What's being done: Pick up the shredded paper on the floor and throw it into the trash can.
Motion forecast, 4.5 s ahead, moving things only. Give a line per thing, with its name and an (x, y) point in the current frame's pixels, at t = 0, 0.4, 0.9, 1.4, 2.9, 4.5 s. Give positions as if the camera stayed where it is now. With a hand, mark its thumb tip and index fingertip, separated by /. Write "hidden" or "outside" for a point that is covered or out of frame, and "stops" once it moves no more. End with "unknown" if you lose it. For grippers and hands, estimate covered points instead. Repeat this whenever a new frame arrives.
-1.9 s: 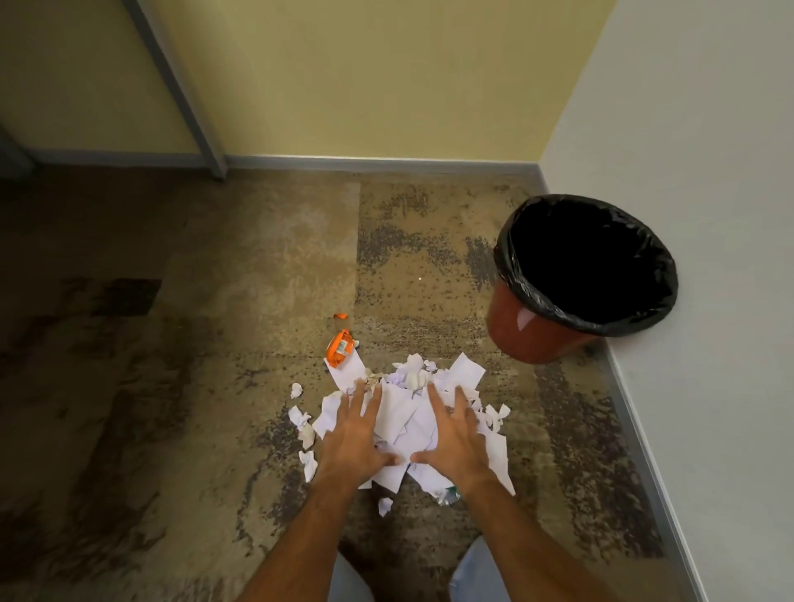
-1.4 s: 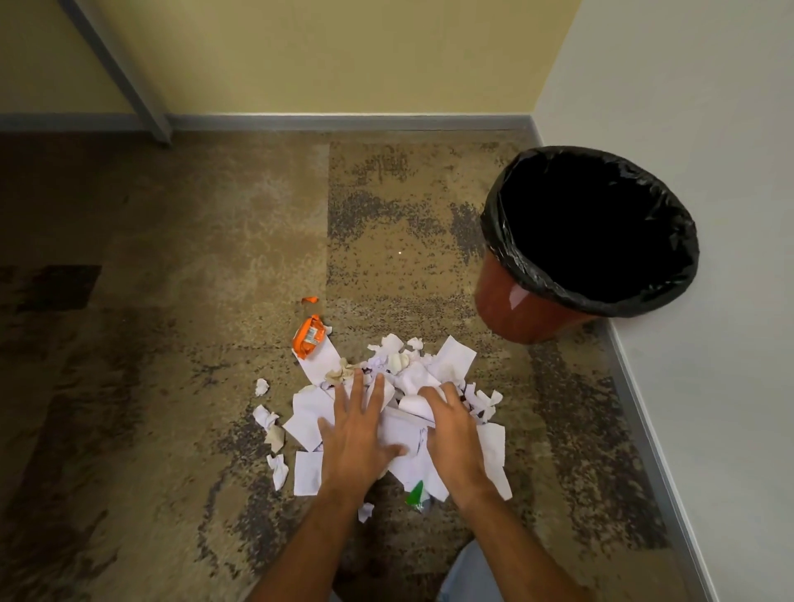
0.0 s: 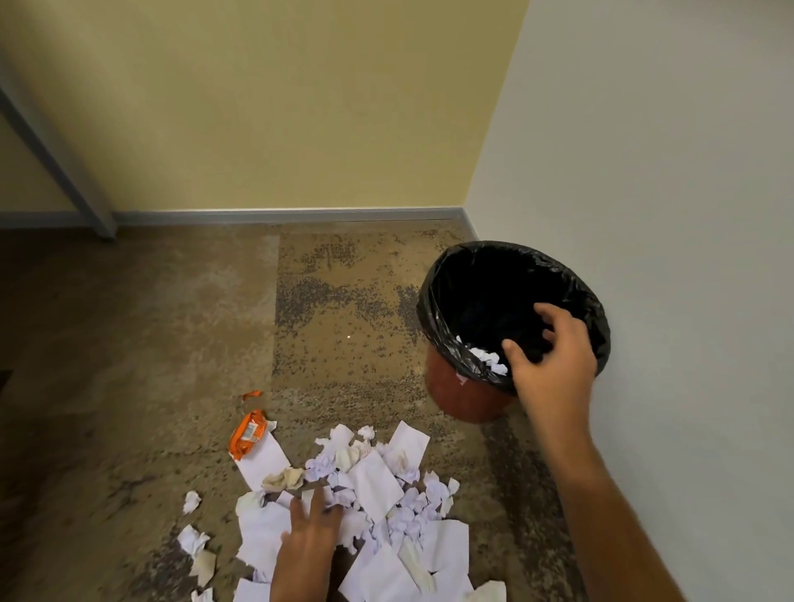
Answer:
handful of white paper scraps: hidden (344, 438) (564, 281) hidden hidden hidden
left hand: (319, 534)/(342, 492) (316, 479)/(342, 427) (512, 293)/(534, 282) (535, 326)/(531, 288) (429, 510)/(371, 432) (550, 298)/(515, 262)
right hand: (509, 341)/(540, 306) (408, 570)/(405, 540) outside/(413, 572) (367, 553)/(436, 489) (484, 325)/(527, 289) (424, 530)/(419, 546)

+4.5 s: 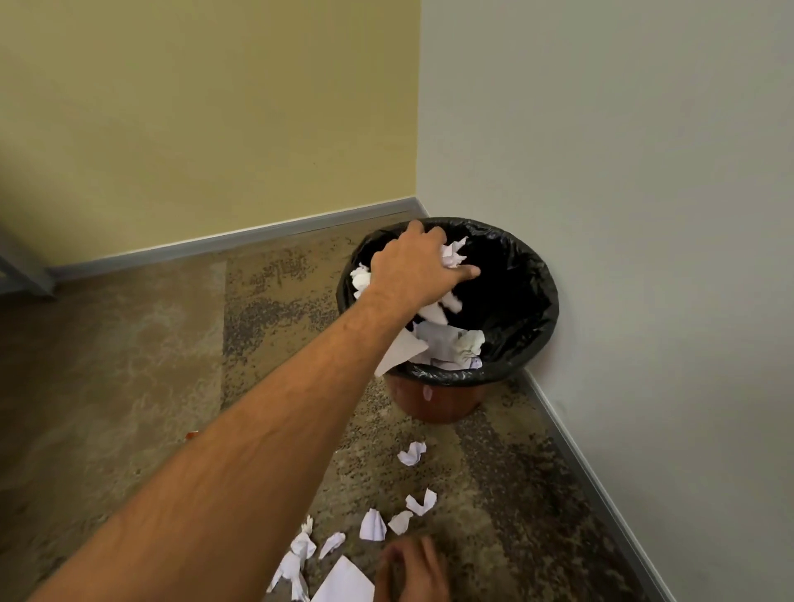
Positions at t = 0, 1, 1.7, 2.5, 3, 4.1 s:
orange wrapper: (181, 469) (181, 469) (181, 469) (181, 469) (247, 525) (333, 486)
shredded white paper: (354, 546) (304, 571) (292, 580) outside outside (314, 533)
left hand: (478, 267)/(438, 236) outside (166, 551)/(157, 525) (159, 531)/(185, 496) (210, 596)/(213, 548) outside/(275, 557)
right hand: (385, 562)/(380, 583) outside/(390, 576) outside/(295, 562) (313, 555)/(322, 509) outside/(246, 552) (335, 323)/(335, 316)

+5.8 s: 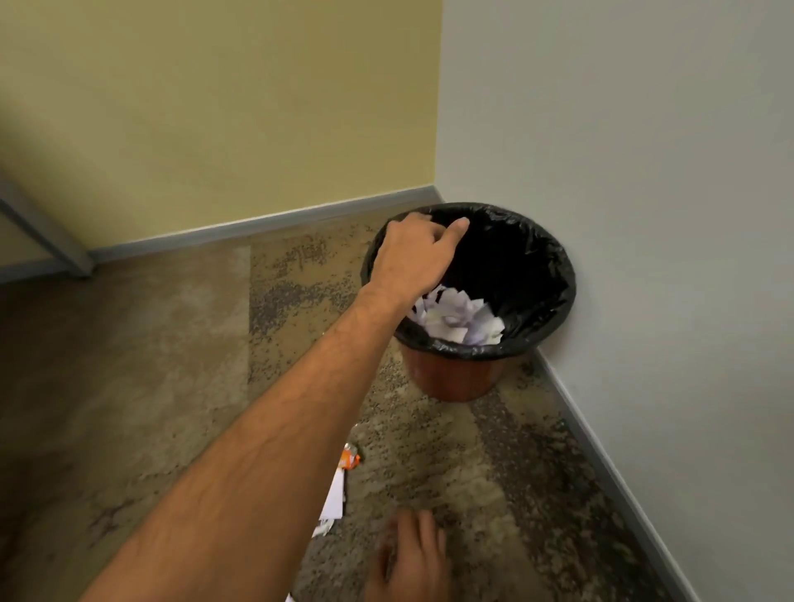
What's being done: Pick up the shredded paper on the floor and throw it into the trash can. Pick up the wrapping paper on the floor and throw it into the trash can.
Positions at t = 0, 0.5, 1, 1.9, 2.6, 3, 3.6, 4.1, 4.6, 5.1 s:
orange wrapper: (351, 457) (351, 457) (330, 449) (346, 429) (383, 449) (457, 314) (463, 317) hidden hidden hidden
green foil wrapper: outside outside outside outside outside outside outside outside (313, 597) (329, 574)
shredded white paper: (333, 499) (333, 499) (319, 474) (340, 434) (389, 465) (453, 338) (442, 316) (442, 316) hidden hidden
left hand: (459, 221)/(444, 263) (310, 401)/(316, 383) (248, 479)/(235, 456) (321, 453)/(306, 416) (340, 454)/(333, 480) (386, 273)/(390, 320) (361, 266)/(371, 254) outside (264, 573)/(249, 546) (209, 591)/(223, 552)

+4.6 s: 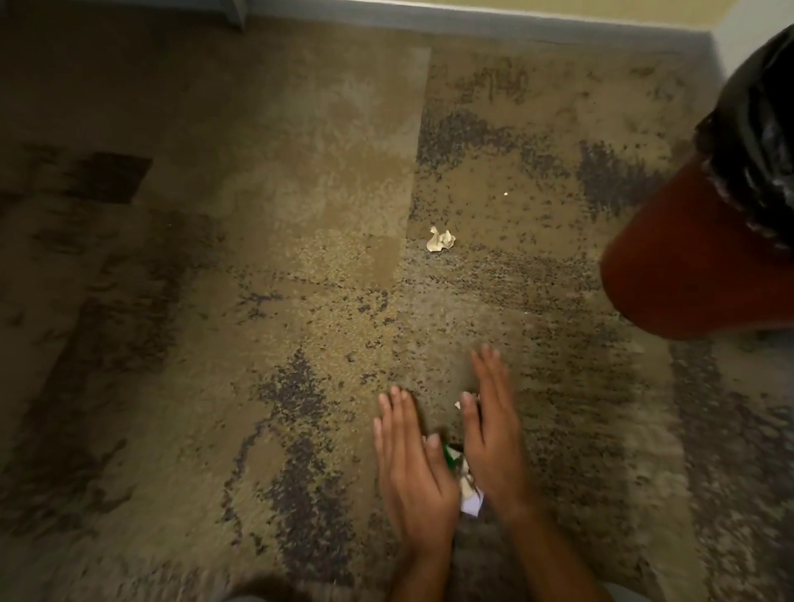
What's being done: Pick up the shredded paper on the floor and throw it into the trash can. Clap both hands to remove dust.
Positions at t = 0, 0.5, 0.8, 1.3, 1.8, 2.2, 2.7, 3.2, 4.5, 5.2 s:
green foil wrapper: (453, 458) (471, 444) (460, 378) (442, 273) (428, 305) (424, 391) hidden hidden hidden hidden
small bunch of crumpled paper scraps: (469, 490) (433, 463) (428, 435) (425, 291) (423, 317) (411, 403) (395, 421) (374, 408) outside hidden
left hand: (427, 423)/(403, 388) (370, 415)/(378, 383) (379, 426)/(369, 391) (392, 248)/(392, 230) (401, 288)/(421, 281) (383, 381)/(394, 353) (375, 364)/(380, 331) (355, 392)/(365, 364) outside unknown
right hand: (466, 390)/(476, 351) (439, 481)/(489, 435) (417, 420)/(472, 381) (428, 255)/(452, 231) (436, 295)/(427, 280) (417, 398)/(425, 355) (379, 417)/(397, 351) (383, 417)/(384, 411) outside outside

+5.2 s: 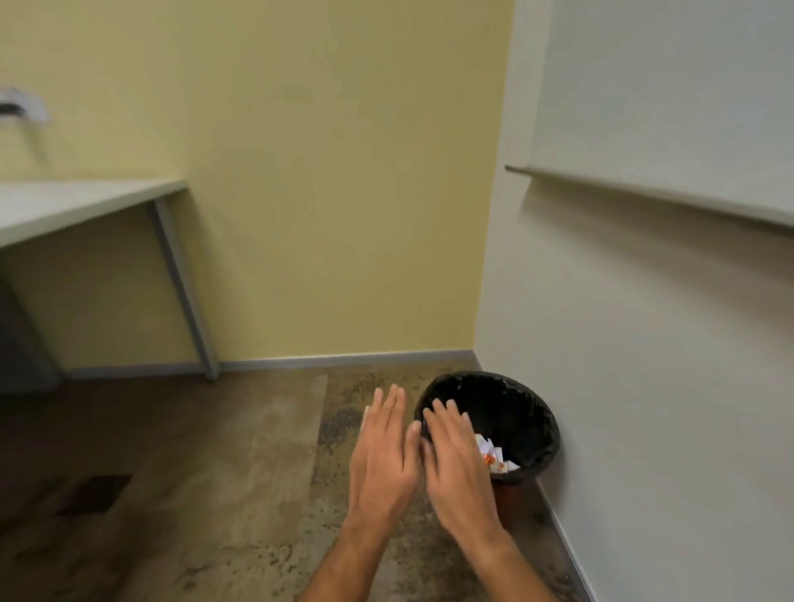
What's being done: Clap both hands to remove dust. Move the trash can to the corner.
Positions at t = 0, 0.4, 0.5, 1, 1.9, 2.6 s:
red trash can with black liner: (499, 437) (499, 437) (499, 437) (499, 437) (480, 434) (460, 364)
left hand: (412, 424)/(398, 391) (352, 420)/(308, 349) (337, 403)/(289, 330) (383, 474)/(381, 466) (405, 386)/(405, 389) (408, 449)/(397, 412)
right hand: (425, 439)/(426, 408) (383, 423)/(413, 348) (378, 416)/(410, 333) (488, 479)/(514, 479) (493, 396)/(490, 398) (470, 346)/(474, 347)

